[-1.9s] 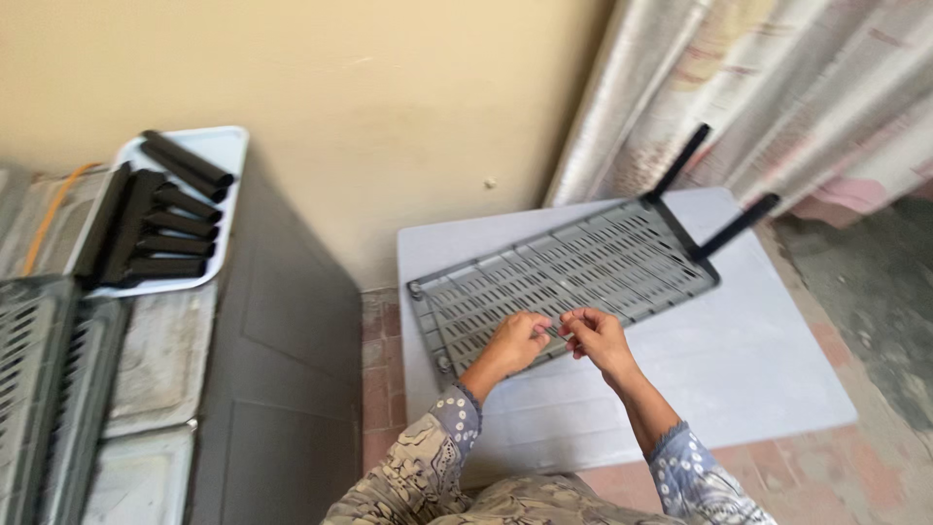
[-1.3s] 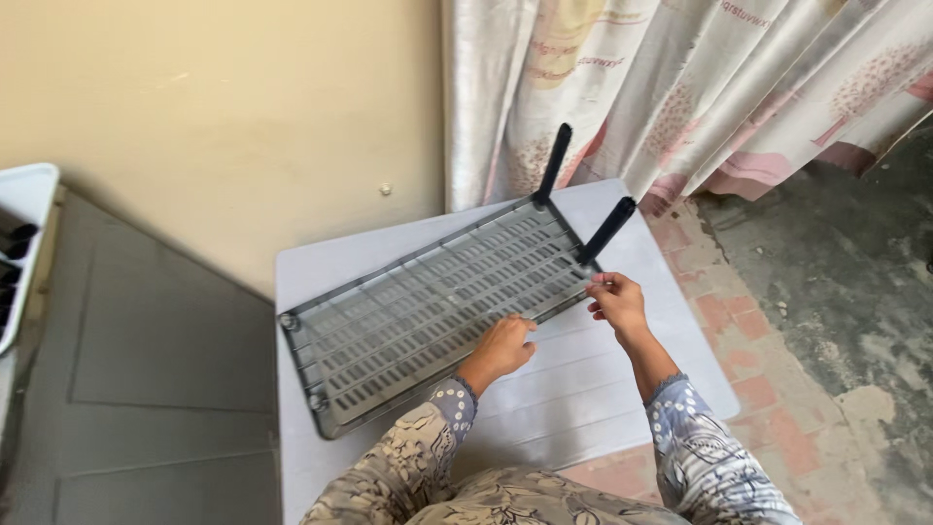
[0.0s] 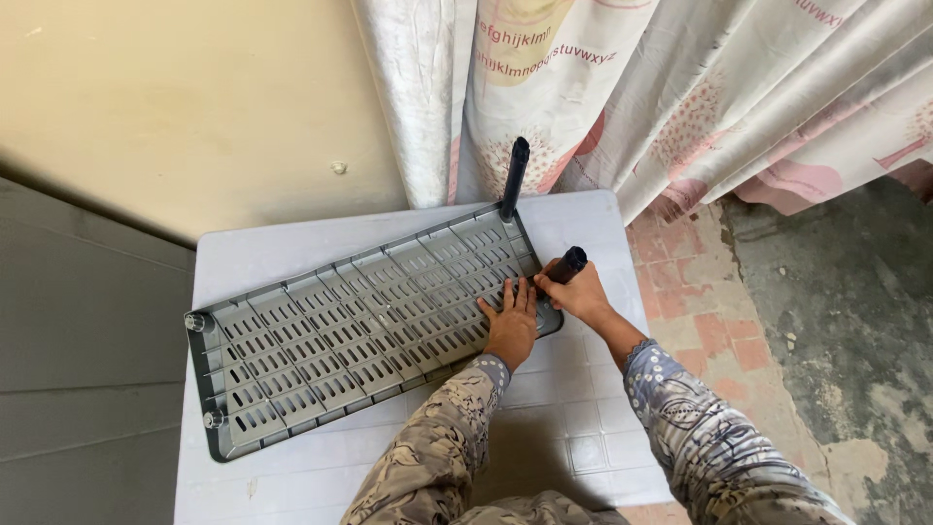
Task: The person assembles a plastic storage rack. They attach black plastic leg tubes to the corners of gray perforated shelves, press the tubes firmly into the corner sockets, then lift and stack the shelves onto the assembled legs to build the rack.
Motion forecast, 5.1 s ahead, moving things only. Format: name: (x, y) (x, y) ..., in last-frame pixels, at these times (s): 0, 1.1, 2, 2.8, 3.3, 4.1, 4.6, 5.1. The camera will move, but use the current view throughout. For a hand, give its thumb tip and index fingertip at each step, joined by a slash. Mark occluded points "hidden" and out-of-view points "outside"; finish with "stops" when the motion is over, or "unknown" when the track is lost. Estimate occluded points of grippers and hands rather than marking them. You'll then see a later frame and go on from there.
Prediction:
gray perforated shelf: (372, 330) (375, 294) stops
black plastic leg tube: (561, 274) (448, 237) outside outside outside outside stops
left hand: (529, 327)/(529, 287) (475, 296)/(459, 275) outside outside outside (88, 304)/(85, 288) (394, 355)/(394, 342) (487, 330)/(489, 299)
right hand: (537, 280)/(543, 282) (429, 256)/(451, 265) outside outside outside (94, 256)/(101, 267) (399, 306)/(398, 310) (499, 275)/(500, 270)

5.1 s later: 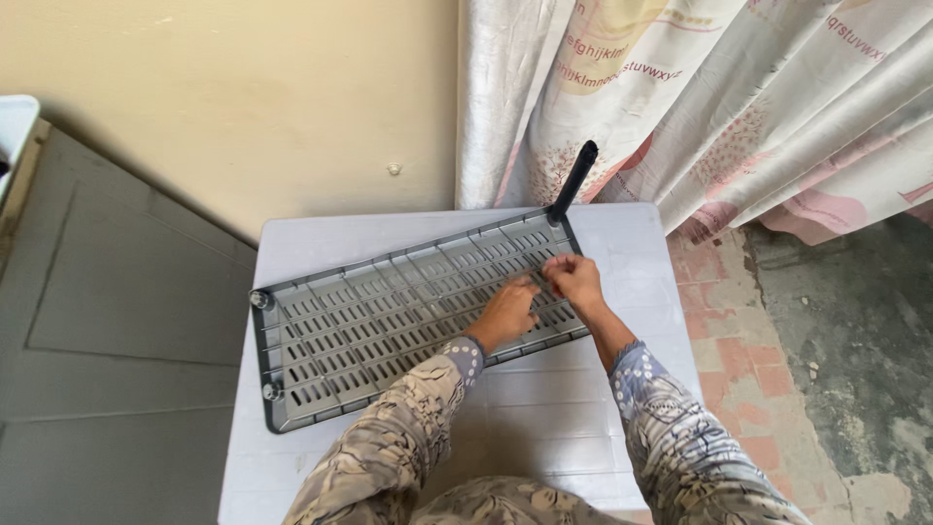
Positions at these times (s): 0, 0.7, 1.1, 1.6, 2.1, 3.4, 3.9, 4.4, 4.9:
gray perforated shelf: (423, 316) (416, 342) (397, 354) (400, 351) (401, 307) stops
black plastic leg tube: (573, 179) (576, 215) (568, 222) (576, 188) (460, 229) outside outside outside outside
left hand: (535, 319)/(539, 290) (555, 310)/(543, 263) (559, 325)/(536, 269) (555, 295)/(537, 271) (469, 264)/(459, 236) outside outside outside (46, 237)/(23, 210)
right hand: (548, 269)/(548, 265) (552, 225)/(565, 222) (543, 228)/(547, 232) (544, 204)/(551, 209) (438, 246)/(455, 243) (13, 132)/(40, 107) (5, 137)/(36, 118) outside/(21, 109) (39, 199)/(60, 198)

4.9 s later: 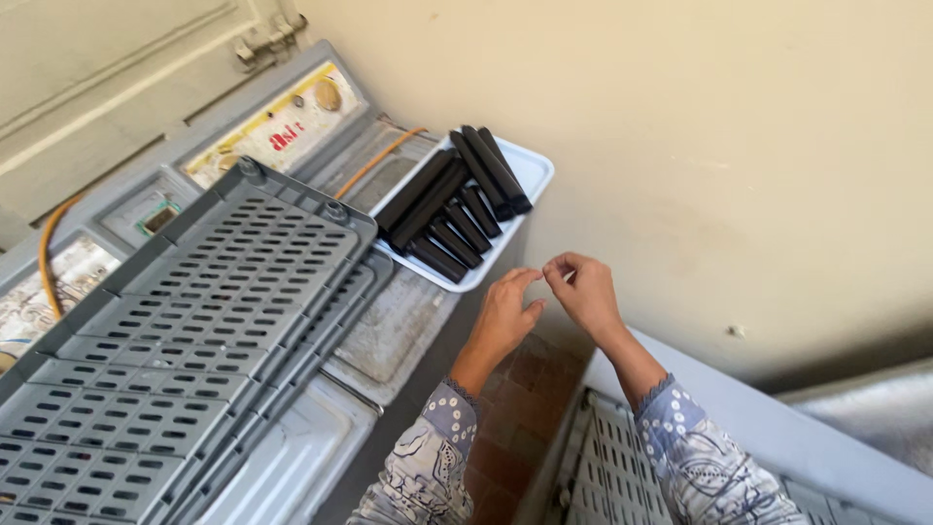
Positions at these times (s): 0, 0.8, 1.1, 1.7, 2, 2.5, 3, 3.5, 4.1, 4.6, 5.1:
gray perforated shelf: (685, 478) outside outside outside outside outside outside hidden outside outside outside
left hand: (543, 302)/(539, 273) outside outside outside outside outside outside outside outside outside outside
right hand: (548, 268)/(550, 269) outside outside outside outside outside outside outside (176, 436)/(142, 423) (235, 415)/(202, 410) (284, 410)/(265, 408)

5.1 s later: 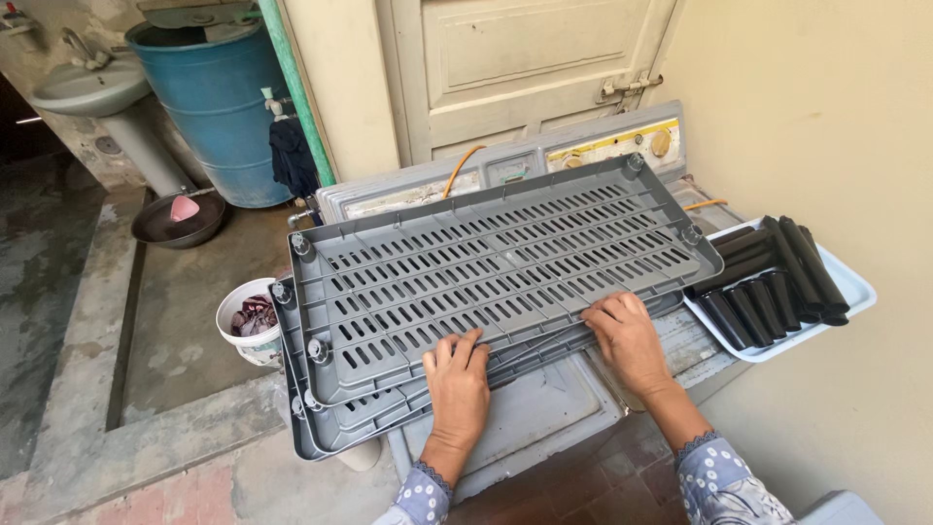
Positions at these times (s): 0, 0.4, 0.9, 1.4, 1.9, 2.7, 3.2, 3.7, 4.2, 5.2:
gray perforated shelf: (503, 262) (502, 265) (514, 271) (531, 294) (531, 294) (531, 294) (509, 261) (504, 254) (527, 230) outside
left hand: (481, 362)/(485, 346) (487, 366)/(489, 348) (520, 368)/(516, 343) (589, 433)/(583, 422) (627, 506)/(631, 504) (567, 437)/(558, 414) (513, 370)/(506, 359) (479, 334)/(490, 336) (472, 320)/(460, 290) outside
right hand: (590, 325)/(585, 315) (598, 332)/(586, 318) (592, 336)/(586, 317) (619, 404)/(617, 384) (648, 510)/(644, 496) (598, 407)/(595, 394) (584, 299)/(583, 309) (588, 282)/(594, 293) (602, 275)/(609, 268) outside

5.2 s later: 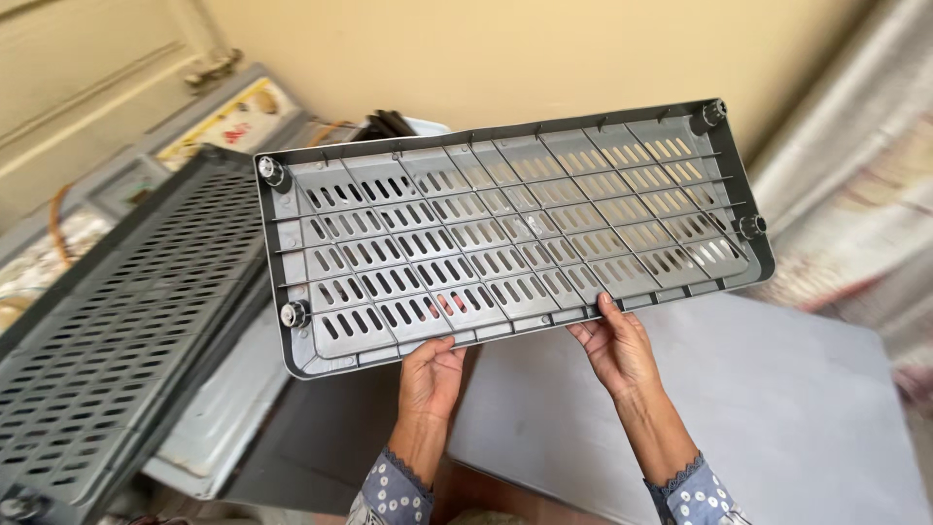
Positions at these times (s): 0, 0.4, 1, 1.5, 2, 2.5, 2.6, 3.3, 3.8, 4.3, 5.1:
gray perforated shelf: (518, 233) (709, 306) (717, 369) (717, 363) (716, 372) (713, 375) (712, 374) (708, 362) stops
left hand: (449, 341)/(432, 302) (577, 367)/(572, 327) (616, 398)/(615, 377) (622, 400)/(621, 394) (615, 415)/(619, 433) (628, 428)/(618, 425) (628, 431)/(620, 424) (621, 417)/(607, 423) (561, 361)/(562, 355) (504, 285)/(503, 277) (440, 167)/(433, 152)
right hand: (604, 294)/(590, 297) (761, 384)/(759, 392) (755, 444)/(746, 441) (747, 439)/(738, 439) (748, 450)/(735, 465) (744, 453)/(733, 475) (746, 452)/(733, 473) (689, 412)/(682, 418) (577, 348)/(569, 355) (504, 267)/(500, 275) (434, 131)/(445, 135)

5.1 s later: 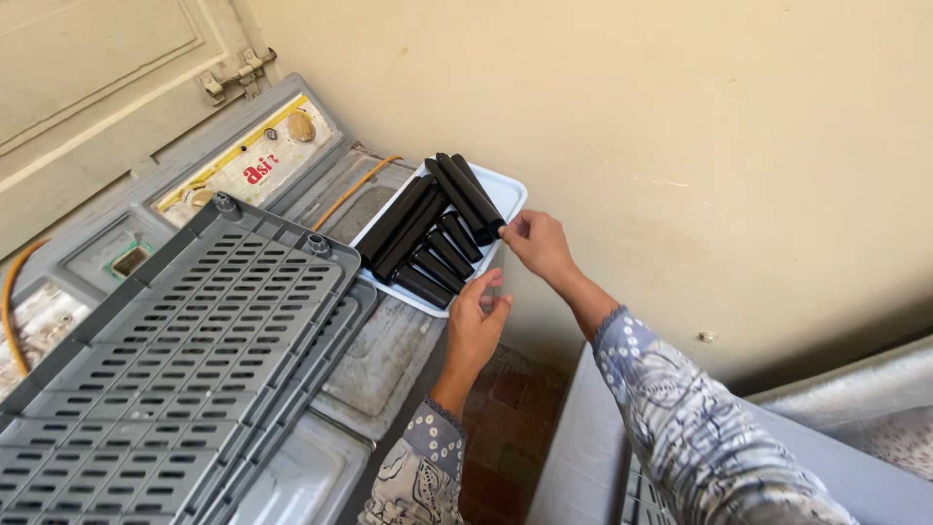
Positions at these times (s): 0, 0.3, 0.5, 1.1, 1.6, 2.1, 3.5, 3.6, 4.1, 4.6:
gray perforated shelf: (644, 499) (644, 499) (644, 499) (644, 499) (644, 499) (644, 499) outside stops
black plastic leg tube: (468, 193) (470, 182) (469, 180) (478, 158) (570, 245) (716, 423) (680, 442) (678, 442) (676, 435) (672, 433)
left hand: (509, 298)/(501, 271) (510, 285)/(505, 263) (511, 285)/(508, 266) (511, 291)/(510, 274) (592, 347)/(576, 314) (671, 474)/(672, 441) (610, 512)/(615, 490) (610, 507)/(615, 487) (613, 490)/(607, 456) (616, 473)/(612, 459)
right hand: (502, 229)/(515, 234) (484, 206)/(503, 198) (484, 207)/(500, 189) (499, 193)/(508, 178) (592, 321)/(594, 291) (668, 456)/(673, 435) (640, 437)/(644, 427) (638, 437)/(641, 427) (634, 434)/(638, 428) (630, 430)/(636, 427)

